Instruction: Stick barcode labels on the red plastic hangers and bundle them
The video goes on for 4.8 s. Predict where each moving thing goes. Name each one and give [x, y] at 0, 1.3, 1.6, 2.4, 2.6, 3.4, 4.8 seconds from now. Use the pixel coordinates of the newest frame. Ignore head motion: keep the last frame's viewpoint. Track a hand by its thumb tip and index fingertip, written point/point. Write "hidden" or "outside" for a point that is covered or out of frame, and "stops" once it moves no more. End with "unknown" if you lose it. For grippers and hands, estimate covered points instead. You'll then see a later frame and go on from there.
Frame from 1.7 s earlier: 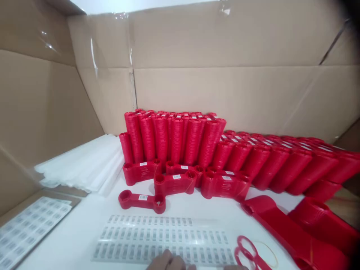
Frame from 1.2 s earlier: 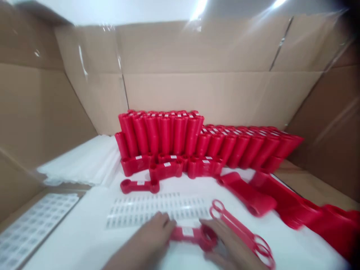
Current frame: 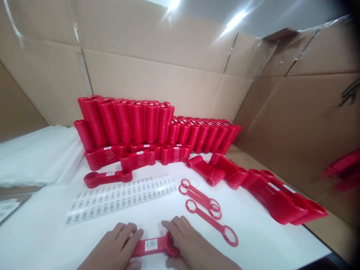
stack of labeled red plastic hangers: [151, 246] [113, 229] stops
small bunch of red plastic hangers: [200, 198] [196, 193] [191, 198] [189, 215] [191, 220] [177, 188] [140, 196]
single red plastic hanger: [211, 221] [216, 229] [205, 241] hidden hidden hidden hidden
left hand: [137, 260]/[144, 237] [198, 220]/[199, 220] [184, 242]/[190, 238] [187, 220]/[186, 224] [184, 227]/[183, 225] [168, 186]/[158, 158] [141, 176]/[143, 178]
right hand: [171, 266]/[160, 228] [206, 196]/[208, 203] [209, 208]/[207, 210] [218, 230]/[209, 222] [220, 234]/[213, 230] [183, 220]/[184, 217] [152, 185]/[150, 187]

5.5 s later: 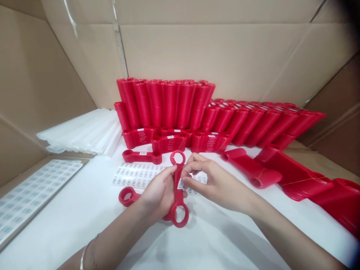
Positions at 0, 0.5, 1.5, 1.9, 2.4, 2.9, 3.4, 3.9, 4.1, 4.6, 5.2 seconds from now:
small bunch of red plastic hangers: [179, 188] [180, 189] [178, 175] [183, 172] [187, 180] [186, 181] [193, 173] [197, 167] stops
white barcode label: [181, 184] [181, 183] [178, 173] [184, 169] [188, 177] [188, 179] [201, 163] [206, 161] [206, 160] [207, 160] [204, 160]
left hand: [180, 166]/[189, 167] [180, 166]/[190, 167] [176, 163]/[180, 161] [185, 166]/[184, 168] [191, 173]/[190, 173] [185, 166]/[173, 149] [173, 156]/[173, 156] unknown
right hand: [187, 180]/[184, 186] [185, 178]/[184, 184] [180, 179]/[183, 166] [185, 172]/[189, 173] [197, 186]/[194, 190] [201, 200]/[201, 206] [209, 181]/[199, 178] [212, 181]/[202, 174] [210, 180]/[201, 171] [210, 180]/[203, 173] [213, 183]/[199, 169]

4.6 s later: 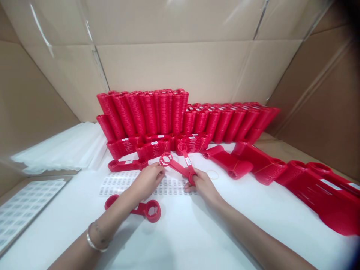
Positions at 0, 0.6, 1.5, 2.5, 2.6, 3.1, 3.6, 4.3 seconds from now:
white barcode label: [188, 161] [183, 161] [181, 163] [183, 161] [183, 161] [181, 163] [180, 164] [178, 166]
left hand: [163, 173]/[163, 178] [176, 169]/[174, 172] [173, 168]/[173, 171] [174, 169]/[173, 173] [174, 168]/[172, 173] [173, 168]/[172, 172] [172, 170]/[172, 173] [168, 167]/[167, 168]
right hand: [192, 179]/[185, 174] [192, 182]/[180, 170] [190, 183]/[179, 178] [192, 183]/[182, 177] [192, 182]/[181, 177] [191, 182]/[181, 179] [190, 182]/[183, 183] [186, 181]/[182, 188]

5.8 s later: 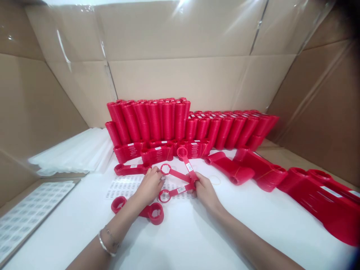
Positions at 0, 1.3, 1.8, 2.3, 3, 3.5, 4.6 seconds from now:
white barcode label: [189, 167] [186, 167] [185, 168] stops
white barcode label: [181, 190] [176, 191] [176, 193] [177, 198] [176, 194] [173, 195] [175, 198]
left hand: [163, 180]/[165, 181] [174, 174]/[174, 177] [175, 175]/[173, 179] [172, 179]/[172, 179] stops
right hand: [195, 184]/[188, 179] [192, 184]/[186, 182] [191, 183]/[185, 183] [192, 185]/[185, 187] [189, 183]/[183, 181] [186, 185]/[179, 182] [189, 185]/[186, 187]

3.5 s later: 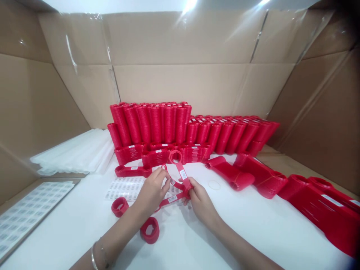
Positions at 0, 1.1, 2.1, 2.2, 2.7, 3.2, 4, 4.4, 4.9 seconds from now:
left hand: [168, 179]/[169, 181] [169, 181]/[171, 184] [172, 179]/[172, 183] [171, 180]/[172, 184] [173, 184]/[173, 187] [176, 185]/[173, 188] [177, 185]/[175, 190] [175, 181]/[174, 185] [174, 180]/[173, 184]
right hand: [186, 189]/[179, 185] [189, 189]/[185, 191] [188, 189]/[180, 186] [188, 190]/[181, 186] [191, 190]/[181, 184] [193, 191]/[182, 177] [195, 190]/[184, 176] [194, 190]/[182, 178] [193, 191]/[180, 178]

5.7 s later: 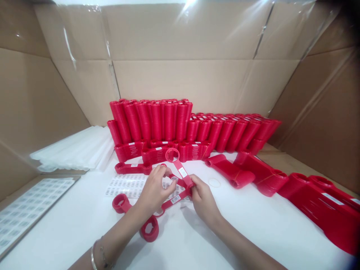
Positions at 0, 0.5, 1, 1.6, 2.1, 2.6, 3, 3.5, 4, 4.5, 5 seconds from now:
stack of labeled red plastic hangers: [134, 215] [134, 215] [134, 215] [134, 215] [126, 224] [118, 222] [129, 222] [132, 232] [133, 179] [135, 158] [133, 162]
small bunch of red plastic hangers: [179, 183] [177, 185] [174, 187] [175, 193] [166, 207] [118, 219] [129, 216] [130, 230] [132, 178] [134, 155] [132, 159]
white barcode label: [183, 173] [181, 173] [180, 175] [179, 176] [158, 191] [118, 220] [129, 216] [130, 230] [132, 178] [134, 155] [132, 159]
white barcode label: [175, 179] [173, 183] [172, 186] [174, 194] hidden hidden hidden hidden hidden hidden hidden
left hand: [175, 179]/[172, 179] [180, 185]/[177, 183] [169, 180]/[168, 187] [175, 186]/[168, 201] [157, 244]/[156, 212] [105, 184]/[111, 189] [125, 218]/[135, 199] [111, 244]/[114, 237] [114, 190]/[121, 186] [120, 164]/[122, 163] [122, 168]/[126, 163]
right hand: [190, 187]/[182, 186] [187, 189]/[184, 191] [191, 190]/[186, 191] [193, 189]/[186, 189] [175, 195]/[170, 186] [141, 241]/[135, 254] [150, 237]/[146, 244] [158, 243]/[151, 239] [154, 184]/[149, 181] [146, 161]/[147, 161] [143, 164]/[145, 164]

